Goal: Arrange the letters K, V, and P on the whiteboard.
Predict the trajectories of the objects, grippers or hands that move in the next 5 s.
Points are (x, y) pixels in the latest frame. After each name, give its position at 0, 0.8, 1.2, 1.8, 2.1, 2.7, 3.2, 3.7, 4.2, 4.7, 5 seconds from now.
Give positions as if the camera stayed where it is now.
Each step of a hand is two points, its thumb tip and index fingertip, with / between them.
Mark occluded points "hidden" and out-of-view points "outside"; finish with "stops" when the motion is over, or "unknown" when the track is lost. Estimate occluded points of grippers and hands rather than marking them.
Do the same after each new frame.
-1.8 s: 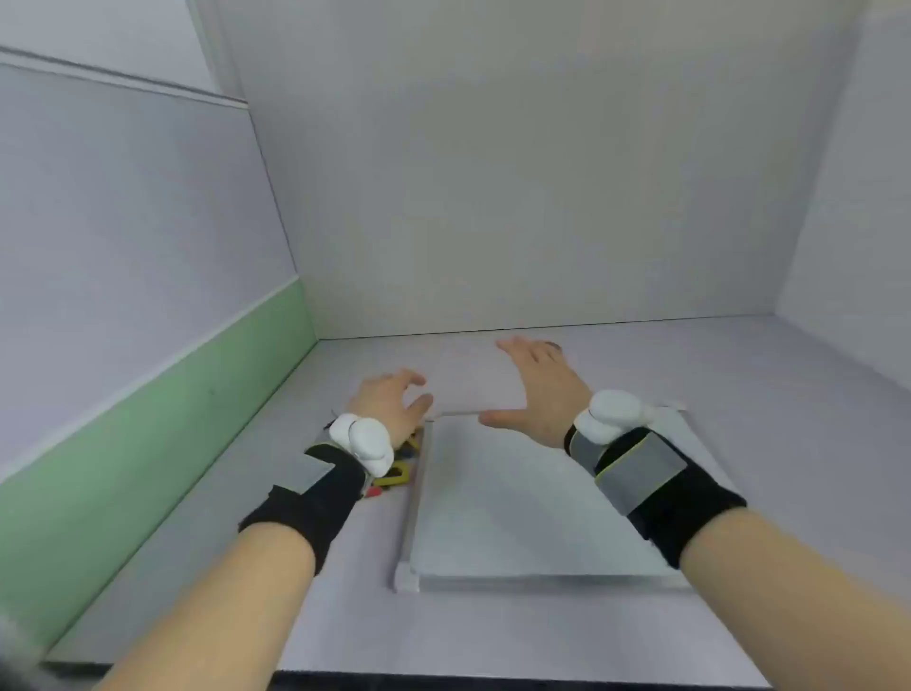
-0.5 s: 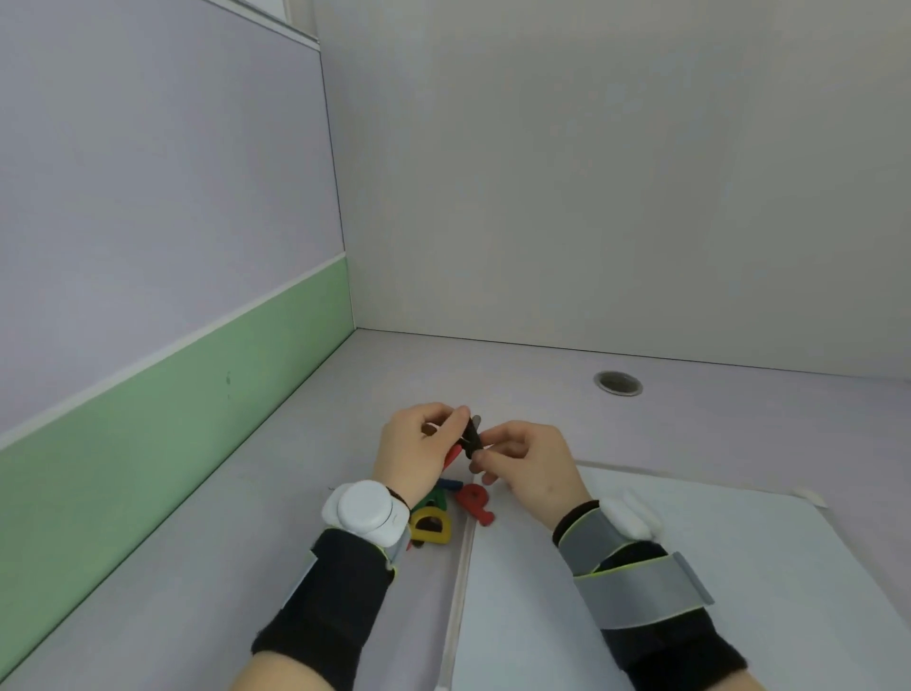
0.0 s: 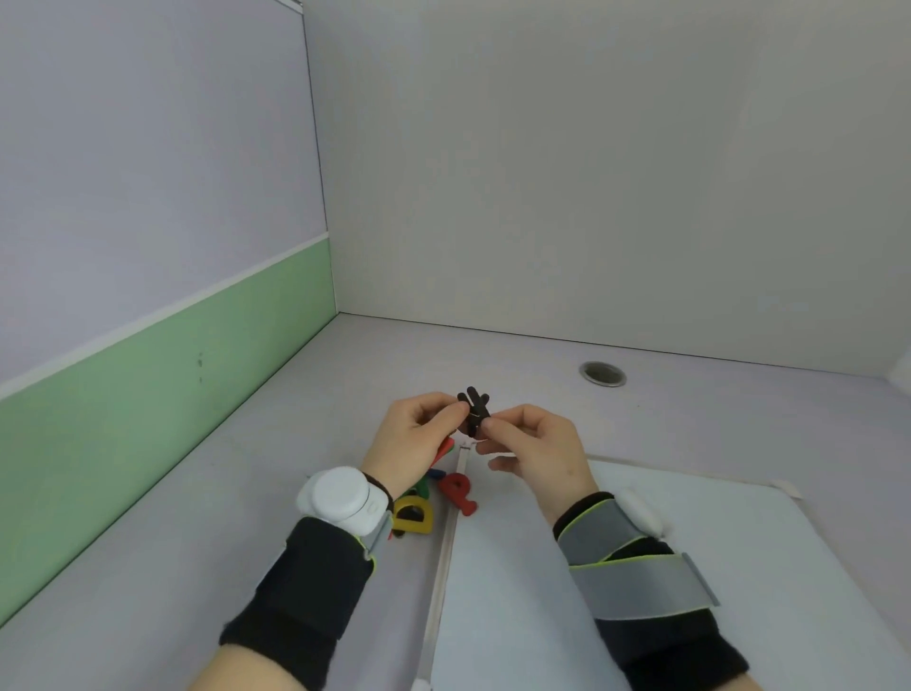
yellow letter V: (475, 416) (488, 459) (484, 458) (485, 460) (485, 461) (485, 461) (485, 461) (485, 461) (485, 461) hidden hidden
red letter P: (457, 492) (457, 492) (457, 492) (456, 484) (492, 446) (530, 471) (528, 464) stops
yellow letter Y with black back: (474, 406) (448, 418) (451, 420) (450, 420) (451, 421) (454, 423) (453, 424) (455, 423) (465, 421) (531, 421) (568, 444)
red letter W: (444, 449) (436, 464) (437, 473) (435, 477) (435, 475) (435, 479) (434, 478) (435, 479) (439, 477) (488, 474) (515, 497)
left hand: (461, 399)/(477, 417) (440, 406)/(451, 415) (446, 408)/(455, 417) (444, 409)/(453, 420) (443, 409)/(452, 416) (445, 412)/(454, 417) (446, 413)/(453, 417) (445, 414)/(454, 420) (456, 409)/(465, 415) (515, 408)/(523, 423) (552, 429)/(560, 443)
right hand: (486, 422)/(483, 426) (484, 465)/(488, 451) (476, 463)/(485, 441) (442, 490)/(449, 472) (484, 447)/(495, 433) (517, 447)/(531, 440) (518, 476)/(519, 430) (512, 473)/(514, 434) (508, 469)/(516, 430) (525, 466)/(537, 425) (565, 452)/(560, 442)

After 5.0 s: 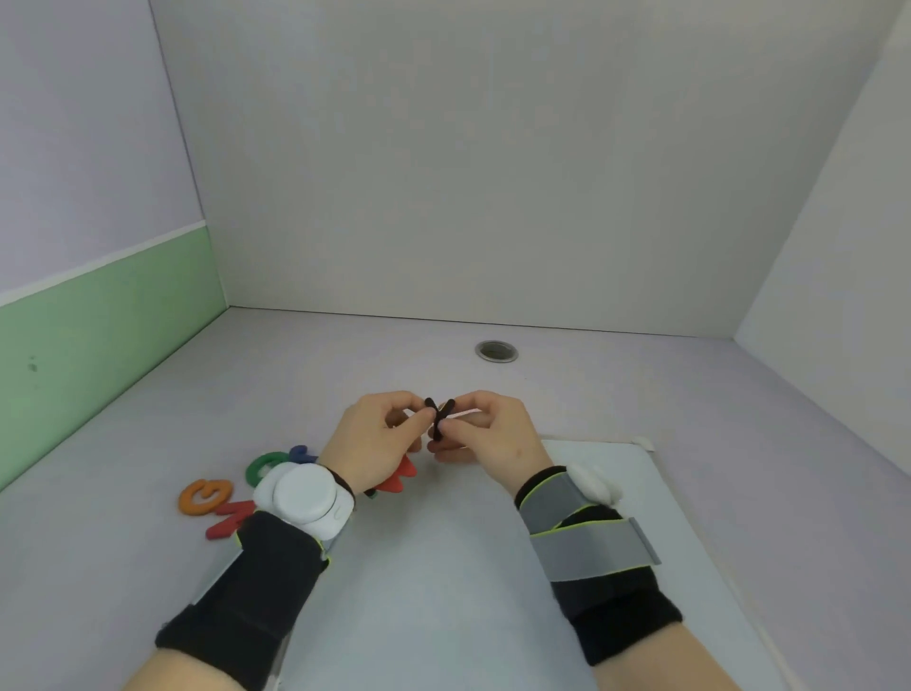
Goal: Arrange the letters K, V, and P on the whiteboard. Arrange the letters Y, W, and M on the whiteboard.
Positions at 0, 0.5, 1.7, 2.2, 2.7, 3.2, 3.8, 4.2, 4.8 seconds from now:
yellow letter Y with black back: (438, 416) (453, 430) (445, 445) (442, 449) stops
red letter W: (397, 473) (387, 471) (376, 468) (392, 454) (413, 441) (471, 411) (504, 445) (501, 461) (498, 458)
green letter M with black back: hidden hidden hidden (381, 474) (399, 465) (396, 480) stops
yellow letter N: hidden hidden hidden hidden (392, 451) (393, 473) stops
left hand: (431, 405)/(441, 417) (402, 405)/(416, 412) (385, 397)/(402, 407) (382, 385)/(404, 413) (397, 389)/(415, 418) (420, 408)/(430, 432) (422, 411)/(431, 439) stops
right hand: (445, 426)/(440, 416) (461, 434)/(453, 425) (447, 457)/(445, 434) (438, 441)/(445, 419) (425, 441)/(427, 440) (484, 408)/(482, 408) (497, 441)/(508, 424) (502, 442)/(524, 452) (488, 464)/(504, 445)

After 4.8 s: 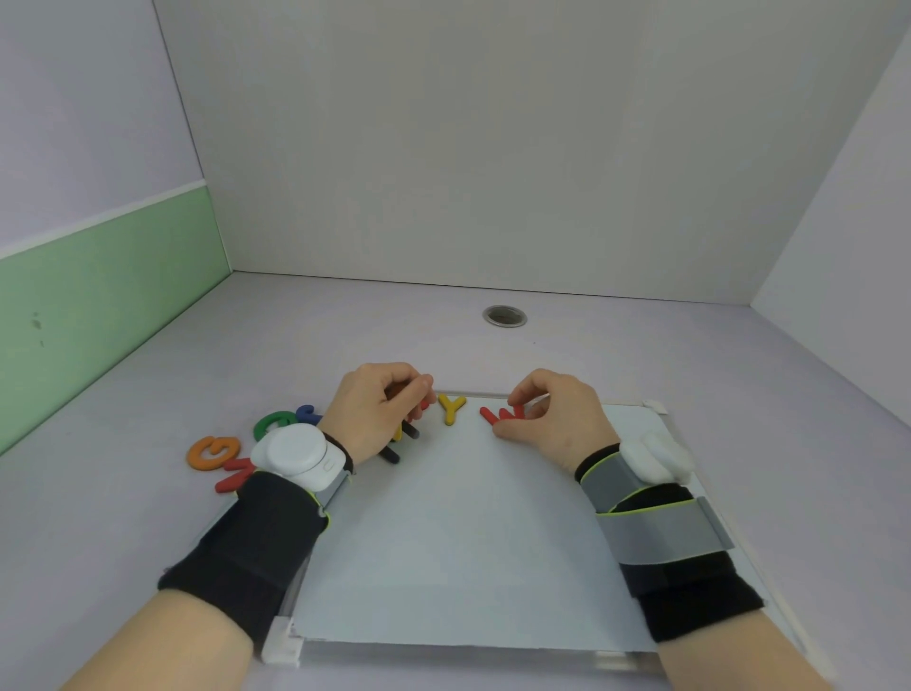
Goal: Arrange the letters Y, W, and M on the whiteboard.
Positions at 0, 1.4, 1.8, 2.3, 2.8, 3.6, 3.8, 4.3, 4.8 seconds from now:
green letter M with black back: (399, 443) (406, 436) (474, 416) (527, 404) (521, 402) (558, 412) stops
yellow letter N: (397, 435) (404, 426) (470, 408) (509, 402) (503, 401) (495, 399) (495, 389) (504, 381) (516, 380)
left hand: (425, 371)/(433, 400) (431, 362)/(438, 389) (490, 344)/(496, 372) (512, 339)/(523, 358) (502, 333)/(513, 351) (483, 344)/(500, 365) (489, 358)/(494, 352) (496, 380)/(481, 335) (508, 364)/(495, 333)
right hand: (493, 423)/(509, 405) (476, 417)/(500, 410) (480, 401)/(502, 397) (550, 362)/(533, 367) (514, 372)/(525, 394) (547, 409)/(547, 403) (541, 419)/(542, 404) (541, 418)/(546, 389) (538, 418)/(547, 388)

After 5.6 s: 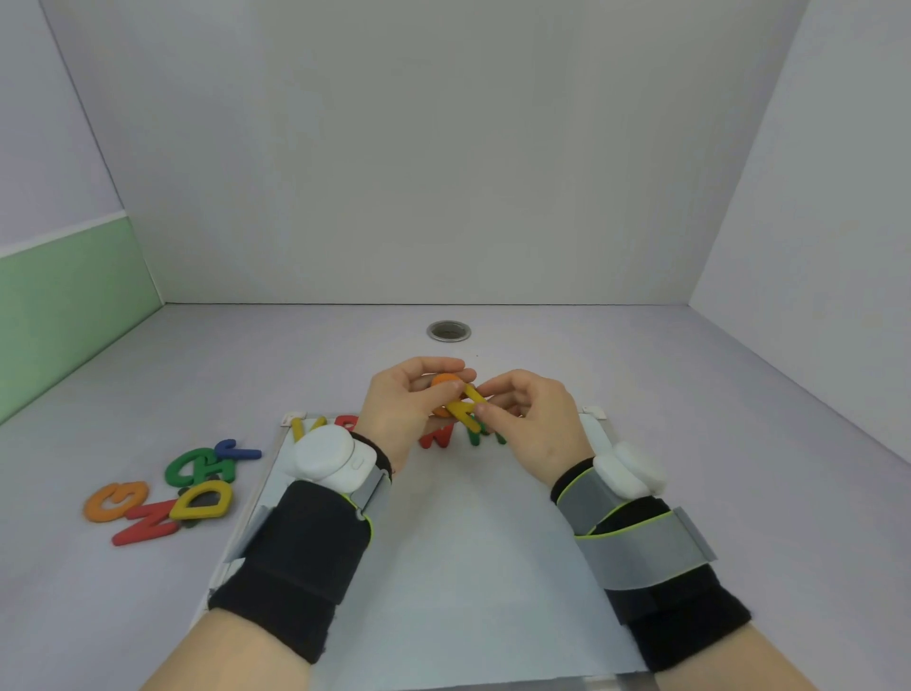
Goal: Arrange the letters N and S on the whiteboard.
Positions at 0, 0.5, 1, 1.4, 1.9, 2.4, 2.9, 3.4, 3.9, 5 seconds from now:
yellow letter N: (467, 407) (522, 408) (529, 425) (529, 424) (528, 423) (526, 420) (529, 424) stops
orange letter S: (444, 389) (442, 396) (443, 398) (445, 399) (463, 399) (477, 399) (487, 413) (560, 403) (574, 417) (575, 423)
left hand: (458, 384)/(466, 366) (448, 380)/(461, 367) (449, 382)/(462, 368) (444, 375)/(463, 364) (463, 387)/(465, 366) (466, 386)/(467, 375) (479, 395)/(468, 374) (466, 396)/(467, 385) (480, 414)/(473, 402) (492, 421)/(486, 405)
right hand: (472, 404)/(475, 393) (534, 396)/(531, 396) (543, 409)/(542, 400) (520, 416)/(530, 395) (519, 415)/(531, 398) (517, 412)/(522, 382) (480, 433)/(476, 394) (555, 415)/(552, 383) (568, 428)/(570, 397) (565, 422)/(570, 389)

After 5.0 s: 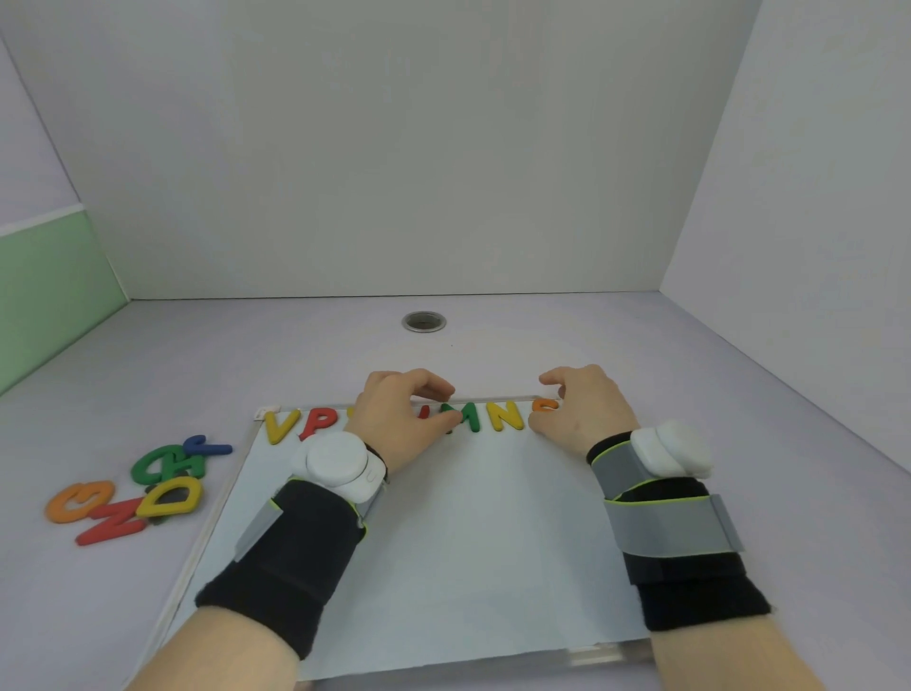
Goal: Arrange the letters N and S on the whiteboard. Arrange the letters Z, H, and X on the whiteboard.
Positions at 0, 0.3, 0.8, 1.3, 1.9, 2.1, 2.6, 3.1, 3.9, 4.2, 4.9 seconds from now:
green letter H: (184, 464) (184, 464) (184, 464) (184, 464) (184, 464) (184, 464) (184, 464) (164, 471) (166, 431) (166, 423) (155, 419)
bunch of colorful magnetic letters: (155, 482) (155, 482) (155, 482) (155, 482) (138, 485) (152, 478) (137, 466) (96, 447) (118, 453) (107, 451) (94, 446)
left hand: (462, 408)/(457, 393) (444, 393)/(451, 385) (335, 393)/(346, 384) (185, 455)/(136, 417) (178, 499)/(189, 440) (195, 491)/(185, 449) (137, 436)/(153, 452) (58, 416)/(103, 413) (98, 412)/(132, 404) (125, 414)/(134, 418) (104, 409)/(113, 420)
right hand: (535, 407)/(541, 374) (489, 406)/(485, 376) (377, 409)/(376, 385) (198, 462)/(195, 418) (198, 464)/(142, 441) (215, 437)/(169, 418) (223, 437)/(194, 429) (135, 490)/(129, 467) (181, 439)/(134, 425) (168, 456)/(143, 415) (140, 509)/(137, 493)

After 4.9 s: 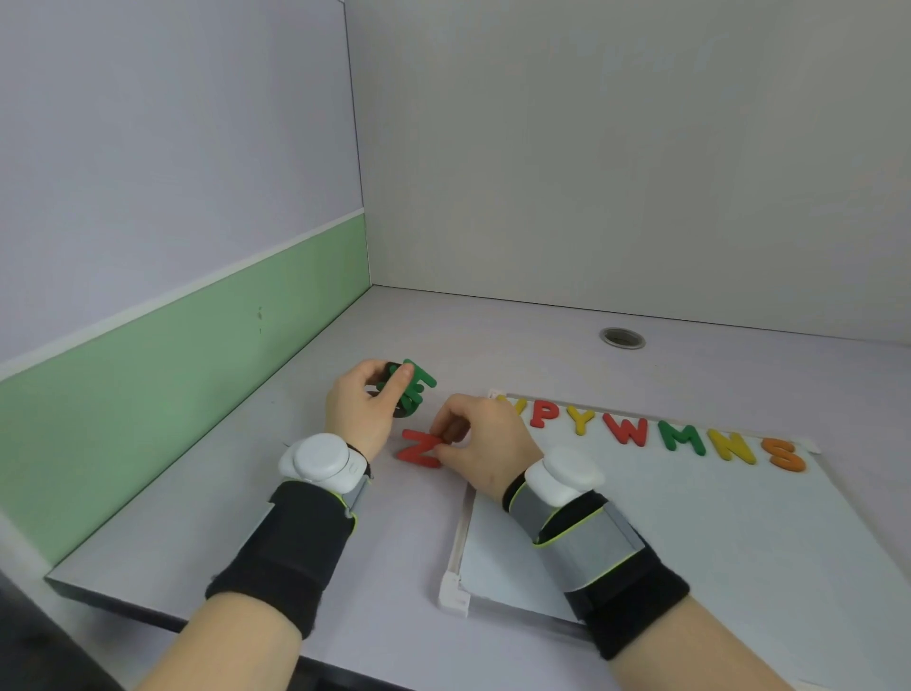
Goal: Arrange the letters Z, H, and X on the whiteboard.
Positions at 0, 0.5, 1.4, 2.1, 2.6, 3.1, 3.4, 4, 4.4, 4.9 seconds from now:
red letter Z: (420, 449) (485, 411) (506, 451) stops
green letter H: (417, 380) (427, 390) (474, 407) (482, 409) (504, 416) (510, 408) (526, 421) (548, 455) stops
bunch of colorful magnetic letters: (400, 390) (411, 399) (460, 416) (464, 416) (484, 421) (481, 417) stops
left hand: (407, 364)/(405, 374) (416, 372)/(414, 380) (471, 384)/(471, 400) (482, 386)/(484, 398) (501, 392)/(508, 404) (490, 386)/(506, 398) (487, 384)/(494, 410) (479, 386)/(489, 404) stops
right hand: (433, 445)/(430, 432) (495, 407)/(500, 409) (511, 452)/(511, 424) (501, 445)/(511, 406) (514, 435)/(510, 391) (520, 432)/(520, 390) (535, 437)/(532, 400) (557, 469)/(554, 435) stops

